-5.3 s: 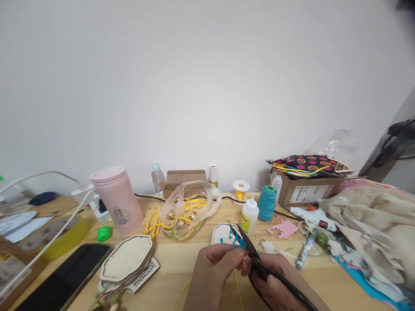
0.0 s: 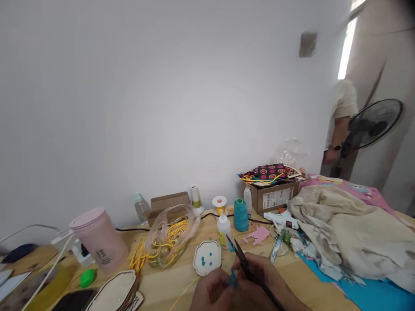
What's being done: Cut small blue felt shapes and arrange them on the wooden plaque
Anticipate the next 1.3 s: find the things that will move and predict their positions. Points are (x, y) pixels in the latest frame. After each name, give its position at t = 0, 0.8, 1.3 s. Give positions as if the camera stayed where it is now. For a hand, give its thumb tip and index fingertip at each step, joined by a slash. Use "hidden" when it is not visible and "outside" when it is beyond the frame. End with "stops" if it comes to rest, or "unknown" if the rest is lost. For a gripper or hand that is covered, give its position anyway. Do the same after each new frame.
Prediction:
black scissors: (247, 269) (252, 265) (227, 278)
blue felt piece: (232, 279) (234, 270) (212, 261)
left hand: (237, 283)/(235, 293) (236, 277)/(235, 284) (218, 264)/(218, 270)
right hand: (236, 283)/(235, 271) (242, 278)/(239, 267) (228, 291)/(223, 298)

